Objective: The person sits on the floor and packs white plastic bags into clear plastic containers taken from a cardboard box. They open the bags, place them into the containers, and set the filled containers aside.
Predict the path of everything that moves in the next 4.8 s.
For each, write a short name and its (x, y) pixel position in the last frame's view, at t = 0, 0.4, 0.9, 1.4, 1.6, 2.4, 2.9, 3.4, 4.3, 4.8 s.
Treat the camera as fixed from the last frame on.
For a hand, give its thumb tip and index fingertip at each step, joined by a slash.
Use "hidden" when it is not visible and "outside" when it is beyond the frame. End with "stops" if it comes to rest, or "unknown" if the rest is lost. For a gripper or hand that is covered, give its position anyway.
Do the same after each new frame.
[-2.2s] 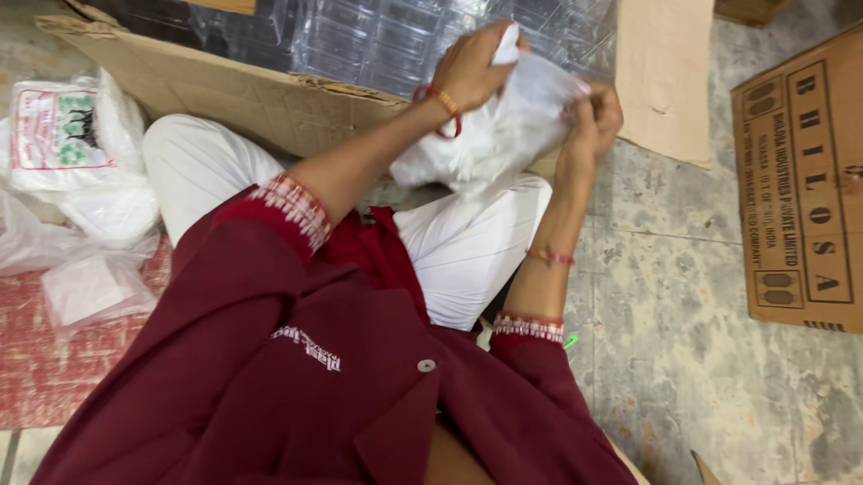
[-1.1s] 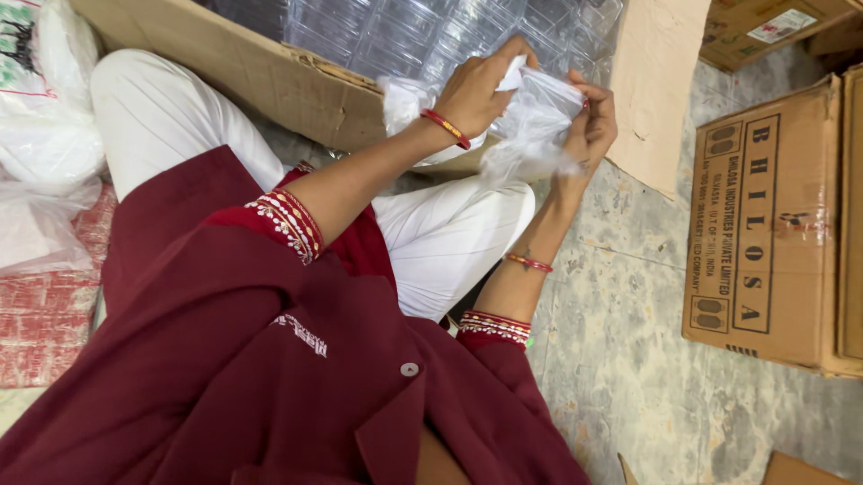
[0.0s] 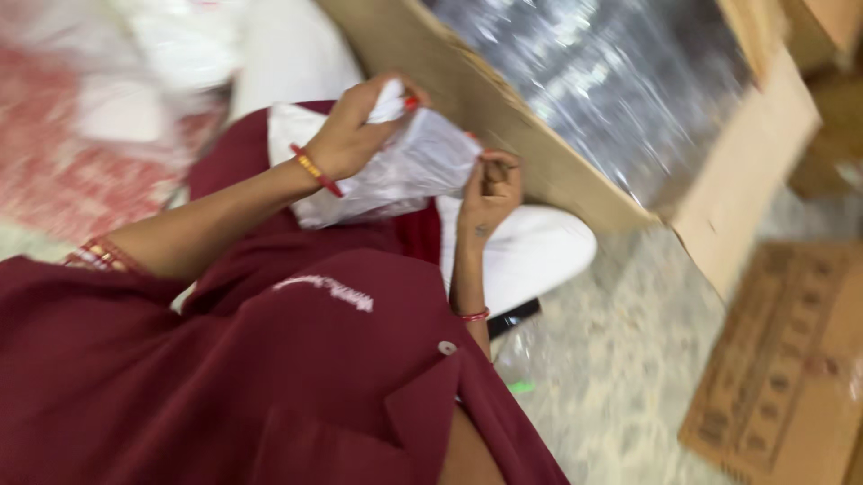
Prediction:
bundle of white plastic bags: (310, 162) (215, 217) (203, 224) (219, 234) (235, 212) (173, 251) (139, 139) (212, 120) (394, 197) (393, 212)
translucent plastic bag with white packet: (421, 159) (295, 162) (301, 167) (308, 174) (334, 193) (132, 138) (47, 10) (62, 21) stops
translucent plastic bag with white packet: hidden hidden hidden hidden hidden hidden hidden hidden (475, 191) (461, 169)
left hand: (405, 119)/(419, 106) (265, 133)/(270, 134) (273, 134)/(279, 135) (274, 163)/(276, 147) (283, 143)/(292, 134) (171, 169)/(180, 167) (102, 52)/(95, 51) (203, 64)/(197, 38) (444, 158)/(453, 145) (431, 146)/(424, 148)
right hand: (478, 161)/(486, 159) (359, 140)/(358, 138) (361, 146)/(360, 147) (369, 150)/(357, 153) (378, 137)/(365, 134) (424, 152)/(423, 155) (390, 189)/(389, 190) (581, 151)/(585, 150) (458, 191)/(455, 192) (461, 186)/(452, 181)

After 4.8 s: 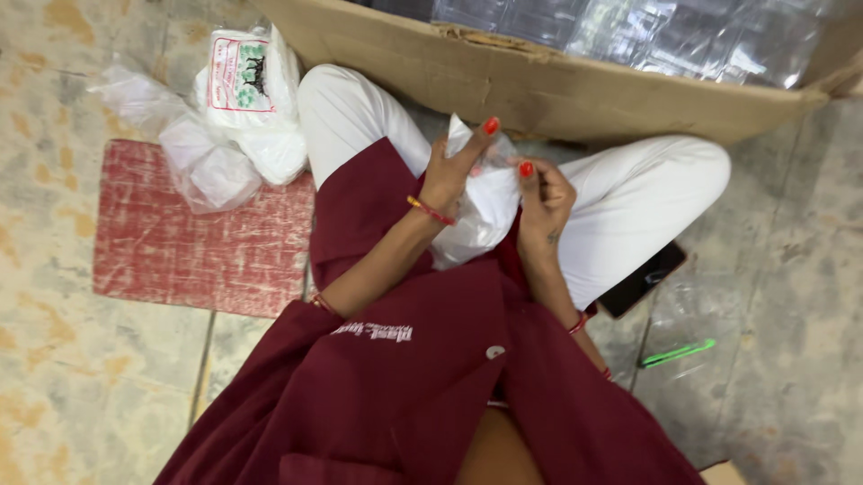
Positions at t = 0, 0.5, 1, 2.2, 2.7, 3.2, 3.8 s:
bundle of white plastic bags: (475, 209) (476, 180) (489, 36) (356, 203) (335, 223) (283, 236) (410, 208)
translucent plastic bag with white packet: (502, 155) (582, 146) outside (376, 218) (281, 160) (253, 196) (164, 201)
left hand: (486, 133)/(483, 136) (505, 97)/(518, 98) outside (379, 148)/(387, 137) (330, 162)/(319, 166) (248, 192)/(236, 198) (467, 167)/(483, 117)
right hand: (524, 162)/(514, 160) (659, 132)/(675, 77) outside (472, 165)/(494, 103) (604, 71)/(577, 99) (558, 147)/(541, 170) (497, 183)/(509, 150)

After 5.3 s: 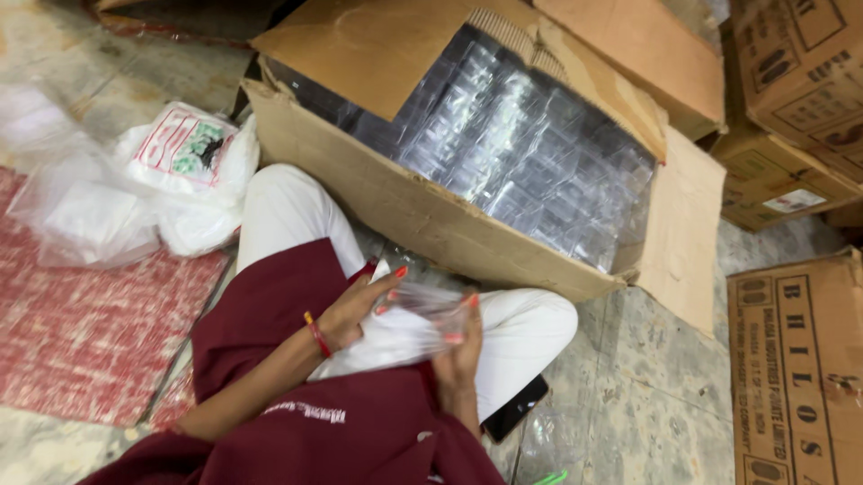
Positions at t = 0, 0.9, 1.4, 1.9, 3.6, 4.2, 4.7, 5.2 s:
bundle of white plastic bags: (375, 339) (427, 234) (449, 190) (407, 229) hidden (462, 243) (342, 240) (226, 385)
translucent plastic bag with white packet: (429, 313) (445, 189) (470, 175) (470, 196) (544, 210) (518, 204) (421, 207) (262, 313)
left hand: (396, 273)/(394, 287) (467, 176)/(475, 173) (472, 190)/(478, 181) (453, 225)/(457, 209) unknown
right hand: (470, 306)/(463, 296) (488, 198)/(485, 192) (491, 198)/(504, 179) (521, 226)/(512, 210) (576, 240)/(578, 219) (565, 235)/(568, 215) (497, 243)/(493, 214) (330, 287)/(315, 277)

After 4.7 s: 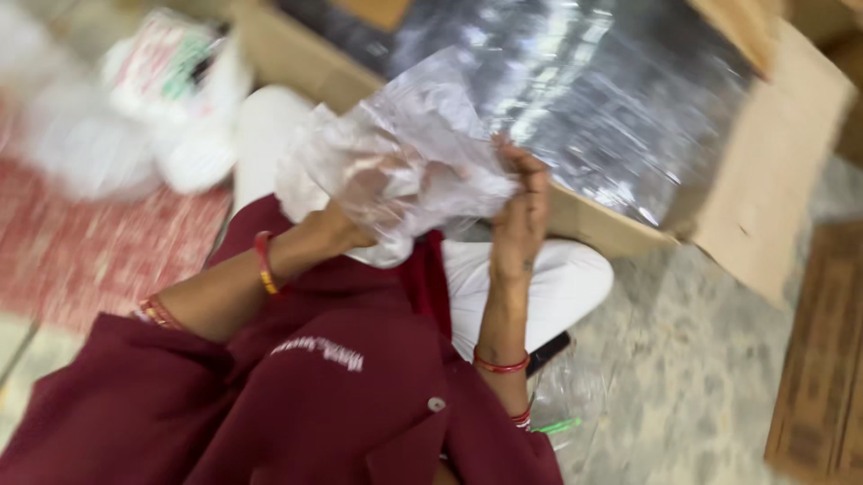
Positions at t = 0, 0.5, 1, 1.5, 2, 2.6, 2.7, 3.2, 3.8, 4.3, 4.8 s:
bundle of white plastic bags: (324, 189) (212, 340) (216, 338) (214, 314) (202, 336) (194, 318) (194, 312) (181, 222) (188, 212) (188, 194) (188, 175)
translucent plastic bag with white packet: (418, 148) (224, 269) (247, 290) (295, 287) (289, 268) (141, 233) (83, 256) (106, 165) (104, 164) (81, 143) (56, 121)
left hand: (397, 203)/(413, 195) (244, 275)/(261, 264) (260, 269)/(280, 269) (283, 231)/(294, 236) (271, 252)/(275, 246) (151, 242)/(175, 249) (108, 254)/(138, 254) (70, 142)/(106, 159) (126, 142)/(147, 152) unknown
right hand: (512, 194)/(508, 158) (320, 239)/(301, 229) (321, 254)/(304, 243) (343, 223)/(330, 220) (348, 213)/(338, 230) (457, 207)/(445, 214) (469, 225)/(455, 232) unknown

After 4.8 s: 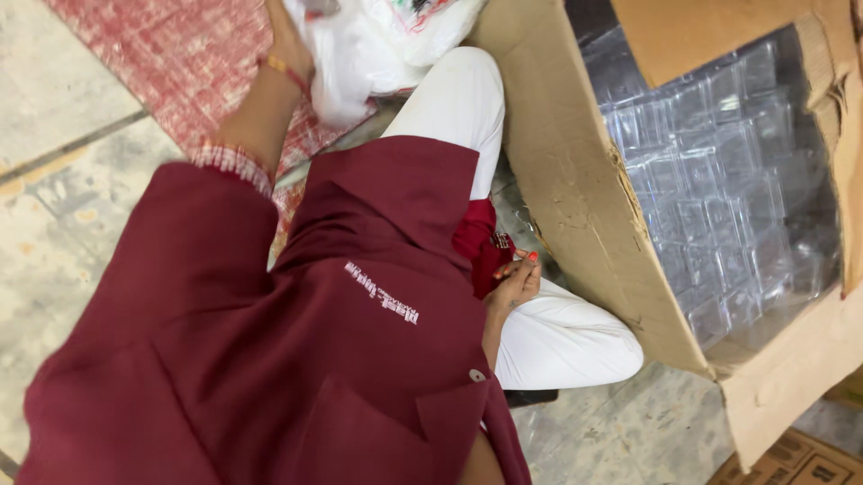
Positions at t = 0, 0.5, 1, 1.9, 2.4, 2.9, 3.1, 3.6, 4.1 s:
bundle of white plastic bags: (344, 70) (380, 160) (398, 185) (399, 188) (398, 185) (396, 183) stops
clear plastic container: hidden hidden hidden (706, 304) (656, 176) (735, 220) hidden hidden hidden
left hand: outside (430, 118)/(445, 111) (466, 217)/(478, 211) (467, 232)/(480, 220) (465, 230)/(480, 219) (468, 229)/(478, 217) stops
right hand: (534, 258)/(517, 255) (491, 244)/(476, 241) (496, 261)/(492, 255) (675, 288)/(735, 306) (625, 180)/(676, 152) (706, 203)/(762, 204) unknown

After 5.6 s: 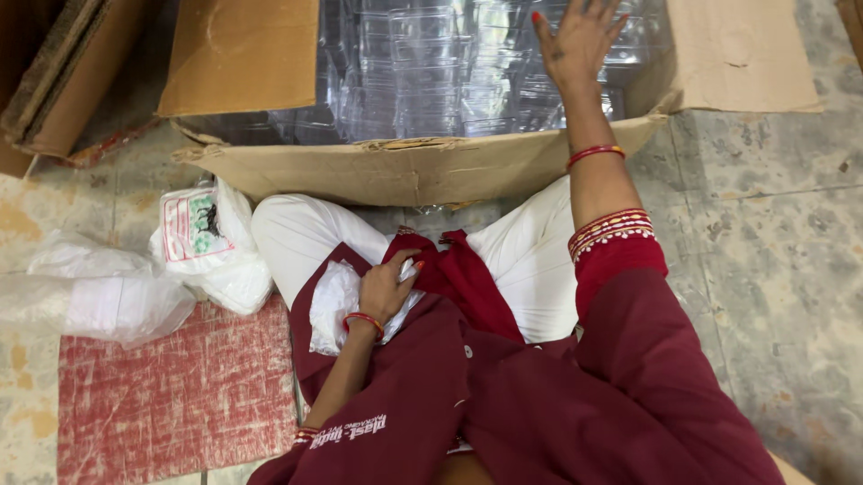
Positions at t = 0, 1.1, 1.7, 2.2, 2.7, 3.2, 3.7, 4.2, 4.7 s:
bundle of white plastic bags: (348, 304) (362, 300) (368, 293) (366, 297) (363, 301) (360, 303) (358, 309) (388, 301) (415, 293)
left hand: (420, 268)/(416, 252) (435, 262)/(428, 246) (441, 261)/(434, 247) (439, 265)/(433, 250) (436, 266)/(431, 252) (435, 266)/(429, 251) (425, 258)/(418, 237) (412, 227)/(420, 209) (441, 233)/(439, 222)
right hand: (535, 10)/outside outside (461, 26)/outside (468, 32)/outside (465, 33)/outside (473, 46)/outside (490, 172)/(509, 130) (444, 263)/(440, 239) (464, 242)/(461, 229)

